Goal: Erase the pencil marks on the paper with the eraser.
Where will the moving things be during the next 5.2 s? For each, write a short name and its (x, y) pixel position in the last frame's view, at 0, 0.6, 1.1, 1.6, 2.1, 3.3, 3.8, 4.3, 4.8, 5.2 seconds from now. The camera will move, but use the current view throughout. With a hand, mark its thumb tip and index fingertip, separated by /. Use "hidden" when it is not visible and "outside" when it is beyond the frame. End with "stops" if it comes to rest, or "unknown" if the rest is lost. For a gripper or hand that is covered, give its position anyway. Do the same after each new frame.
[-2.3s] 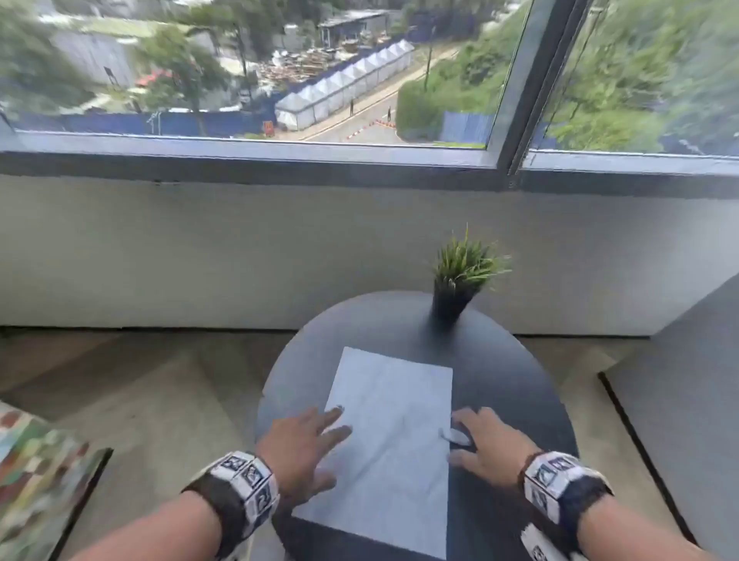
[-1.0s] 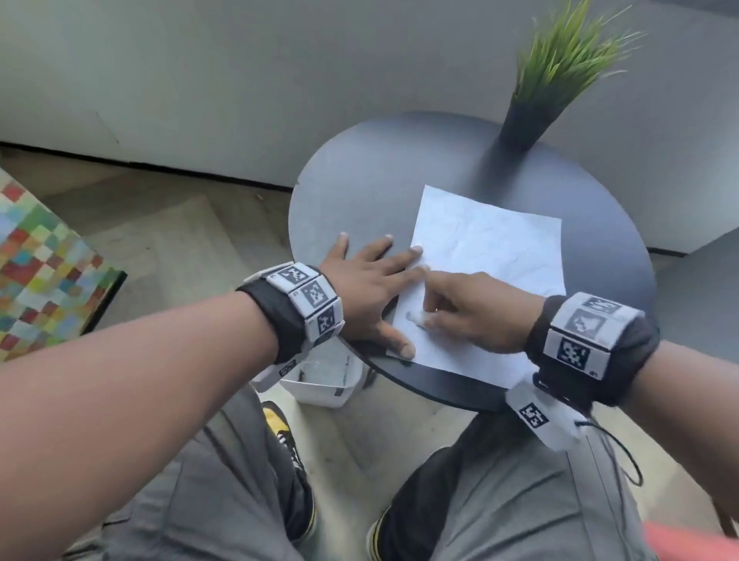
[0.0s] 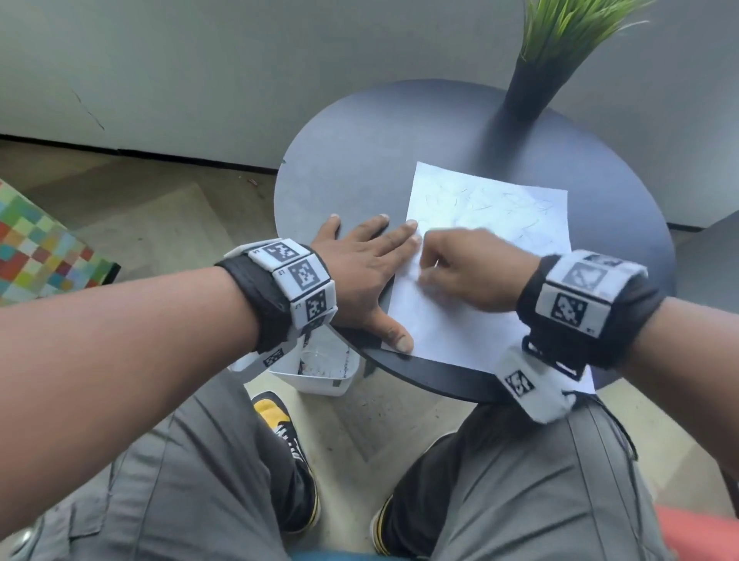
small white eraser: (417, 274) (435, 286) (419, 321) (421, 317) (433, 311) hidden hidden (427, 294) (429, 305) (465, 277)
left hand: (416, 346)/(419, 232) (420, 348)/(435, 244) (418, 349)/(434, 244) (419, 348)/(437, 245) (421, 349)/(450, 251) (439, 348)/(453, 253) (443, 346)/(456, 248) (419, 344)/(434, 244) (415, 345)/(431, 243) (448, 338)/(445, 257)
right hand: (420, 268)/(425, 265) (433, 283)/(446, 282) (420, 313)/(428, 306) (424, 312)/(430, 302) (440, 307)/(447, 297) (449, 327)/(448, 317) (446, 310)/(455, 299) (428, 293)/(443, 288) (430, 300)/(446, 296) (462, 275)/(474, 275)

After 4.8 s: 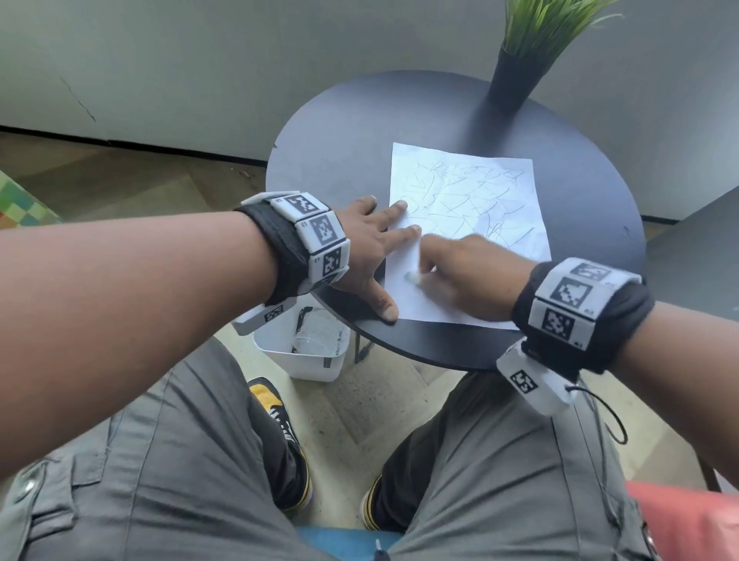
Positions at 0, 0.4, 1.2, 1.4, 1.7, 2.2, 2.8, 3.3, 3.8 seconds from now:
white sheet of paper with pencil marks: (465, 231) (464, 233) (456, 237) (454, 236) (451, 235) (449, 235) (448, 235) (449, 237) (448, 248)
small white eraser: (413, 279) (447, 253) (452, 260) hidden hidden hidden hidden (457, 264) (444, 280)
left hand: (400, 316)/(416, 222) (431, 309)/(429, 236) (420, 322)/(446, 234) (419, 320)/(446, 231) (416, 320)/(445, 231) (415, 321)/(450, 235) (414, 322)/(449, 237) (409, 321)/(451, 239) (408, 322)/(439, 248)
right hand: (414, 274)/(429, 270) (445, 251)/(456, 252) (455, 259)/(463, 249) (433, 308)/(433, 296) (433, 311)/(433, 302) (442, 289)/(438, 277) (443, 284)/(444, 274) (461, 266)/(471, 260) (442, 281)/(456, 276)

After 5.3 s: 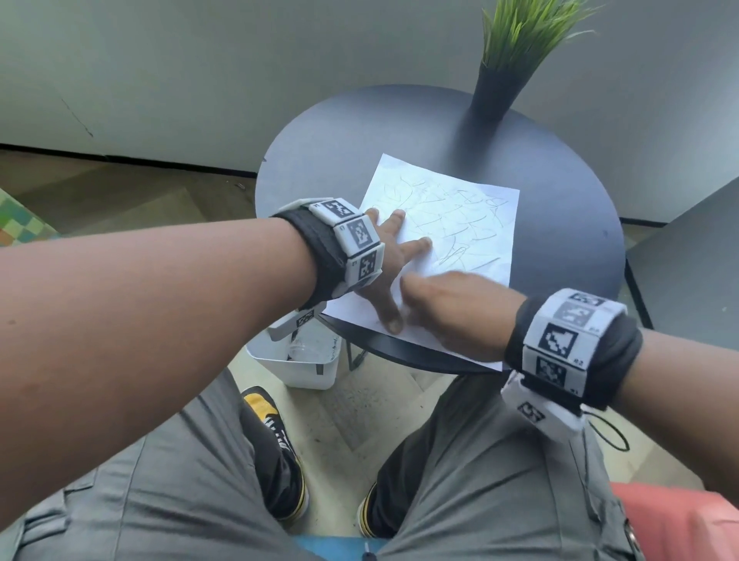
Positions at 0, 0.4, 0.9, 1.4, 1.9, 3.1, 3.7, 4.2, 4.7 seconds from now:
white sheet of paper with pencil marks: (433, 254) (433, 254) (433, 253) (432, 253) (428, 252) (416, 247) (416, 247) (409, 249) (408, 250)
small white eraser: hidden (435, 284) (416, 314) (426, 302) (436, 290) (457, 278) (454, 278) (467, 261) (466, 275)
left hand: (399, 331)/(427, 235) (402, 331)/(428, 232) (401, 332)/(429, 232) (425, 337)/(436, 244) (421, 340)/(446, 242) (433, 341)/(453, 242) (431, 340)/(453, 243) (446, 327)/(444, 253) (421, 340)/(458, 255)
right hand: (420, 310)/(413, 297) (438, 282)/(447, 276) (425, 316)/(434, 308) (442, 294)/(445, 286) (435, 291)/(439, 284) (454, 278)/(468, 273) (455, 280)/(467, 274) (470, 261)/(481, 261) (466, 277)/(475, 272)

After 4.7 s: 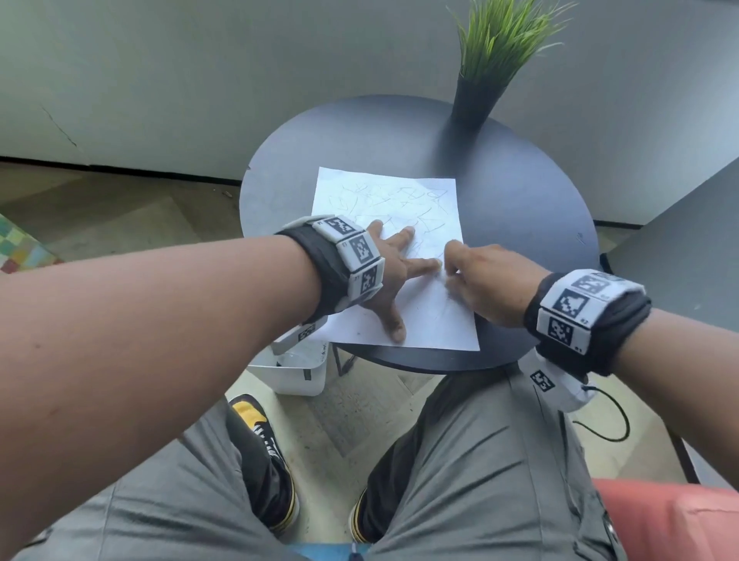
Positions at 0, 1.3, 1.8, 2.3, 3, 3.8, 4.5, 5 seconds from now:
small white eraser: (446, 278) (433, 299) (447, 284) (422, 332) (446, 290) (431, 332) (455, 288) (439, 319)
left hand: (403, 342)/(439, 258) (397, 346)/(437, 260) (417, 350)/(443, 255) (419, 352)/(447, 252) (420, 352)/(451, 257) (421, 350)/(450, 259) (446, 340)/(453, 252) (437, 351)/(445, 248)
right hand: (446, 279)/(455, 274) (430, 298)/(444, 292) (447, 281)/(456, 276) (434, 333)/(438, 322) (450, 291)/(448, 281) (439, 333)/(450, 325) (454, 286)/(465, 285) (446, 318)/(455, 310)

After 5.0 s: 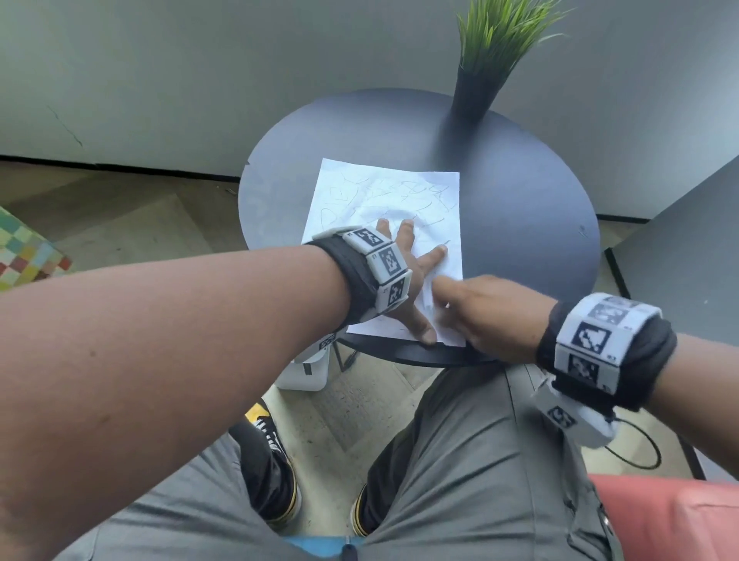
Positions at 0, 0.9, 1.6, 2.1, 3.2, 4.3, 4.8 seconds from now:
white sheet of paper with pencil marks: (386, 249) (388, 257) (401, 282) (414, 281) (414, 279) stops
small white eraser: (435, 312) (515, 237) (421, 259) (365, 276) (376, 277) (391, 260) (377, 307)
left hand: (434, 344)/(443, 242) (366, 297)/(372, 252) (358, 323)/(349, 236) (371, 324)/(364, 232) (380, 330)/(378, 232) (381, 331)/(385, 233) (385, 332)/(394, 236)
right hand: (443, 311)/(451, 303) (512, 232)/(522, 230) (413, 254)/(424, 254) (362, 271)/(377, 268) (384, 275)/(390, 271) (389, 258)/(396, 253) (381, 300)/(385, 297)

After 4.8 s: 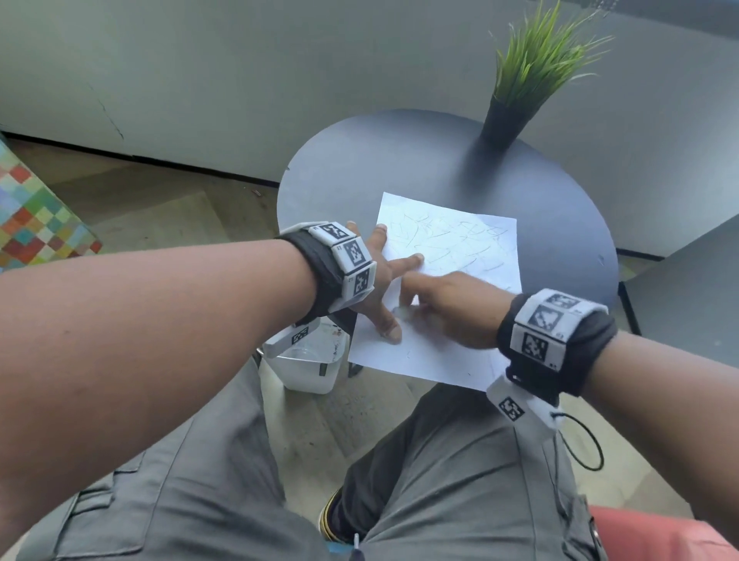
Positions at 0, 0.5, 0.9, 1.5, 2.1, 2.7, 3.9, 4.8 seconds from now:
white sheet of paper with pencil marks: (442, 288) (441, 288) (442, 287) (441, 290) (428, 300) (426, 300) stops
small white eraser: (402, 313) (423, 294) (405, 320) (430, 292) (436, 272) (429, 273) (444, 287) (433, 282)
left hand: (408, 339)/(422, 249) (408, 338)/(424, 249) (408, 338)/(423, 247) (409, 343)/(424, 250) (423, 328)/(422, 247) (425, 331)/(421, 247) (408, 323)/(429, 260) (408, 344)/(427, 254)
right hand: (406, 308)/(409, 305) (426, 294)/(433, 291) (412, 321)/(413, 313) (430, 292)/(442, 291) (435, 268)/(448, 266) (433, 273)/(439, 271) (439, 283)/(458, 281) (434, 282)/(437, 278)

